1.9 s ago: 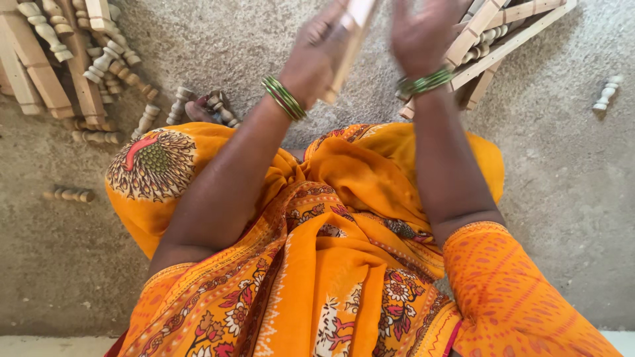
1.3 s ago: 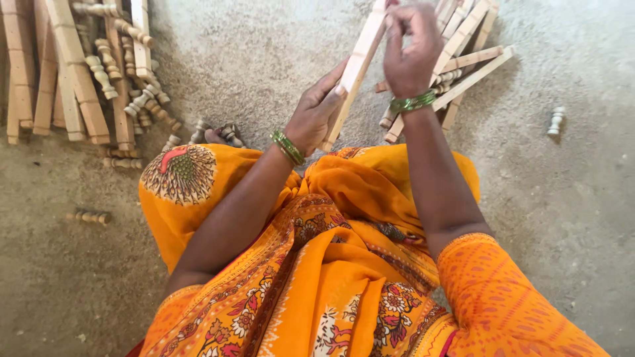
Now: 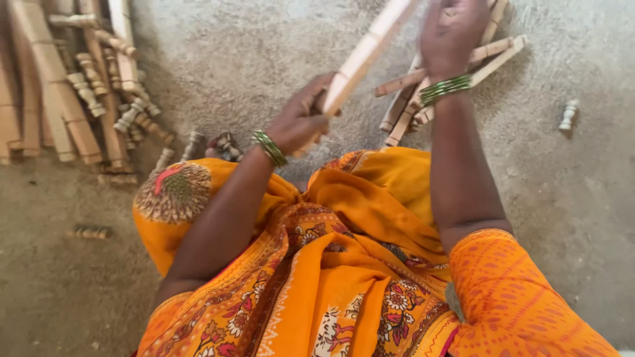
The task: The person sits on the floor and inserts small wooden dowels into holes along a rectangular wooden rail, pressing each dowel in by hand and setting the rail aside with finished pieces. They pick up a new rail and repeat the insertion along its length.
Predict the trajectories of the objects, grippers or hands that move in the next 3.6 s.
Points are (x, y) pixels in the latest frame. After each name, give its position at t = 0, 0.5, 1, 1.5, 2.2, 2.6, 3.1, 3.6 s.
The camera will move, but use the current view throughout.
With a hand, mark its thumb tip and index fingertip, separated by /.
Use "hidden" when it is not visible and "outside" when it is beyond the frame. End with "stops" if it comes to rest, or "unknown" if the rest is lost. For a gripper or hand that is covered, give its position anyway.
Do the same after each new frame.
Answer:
long notched wooden rail: (363, 58) (375, 52) (341, 54) (323, 51) (324, 45) (366, 52) (333, 46) (330, 43)
small reddish sandpaper piece: hidden hidden (376, 3) (320, 57) (322, 53) outside (338, 33) (348, 26)
left hand: (328, 122)/(338, 76) (324, 125)/(338, 81) (317, 116)/(328, 71) (311, 111)/(322, 64) (310, 106)/(320, 60) (323, 124)/(339, 77) (317, 111)/(328, 66) (315, 109)/(329, 66)
right hand: (421, 3)/(423, 9) outside (386, 15)/(381, 16) (331, 62)/(331, 61) (329, 65)/(326, 61) outside (345, 41)/(344, 43) (356, 35)/(352, 41)

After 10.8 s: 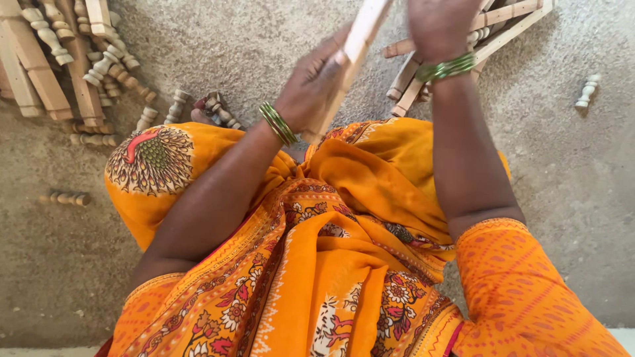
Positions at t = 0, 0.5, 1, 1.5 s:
long notched wooden rail: (361, 35) (307, 25) (305, 18) (320, 32)
left hand: (342, 55)/(350, 22) (294, 26)/(309, 21) (299, 22)/(316, 25) (313, 33)/(329, 41)

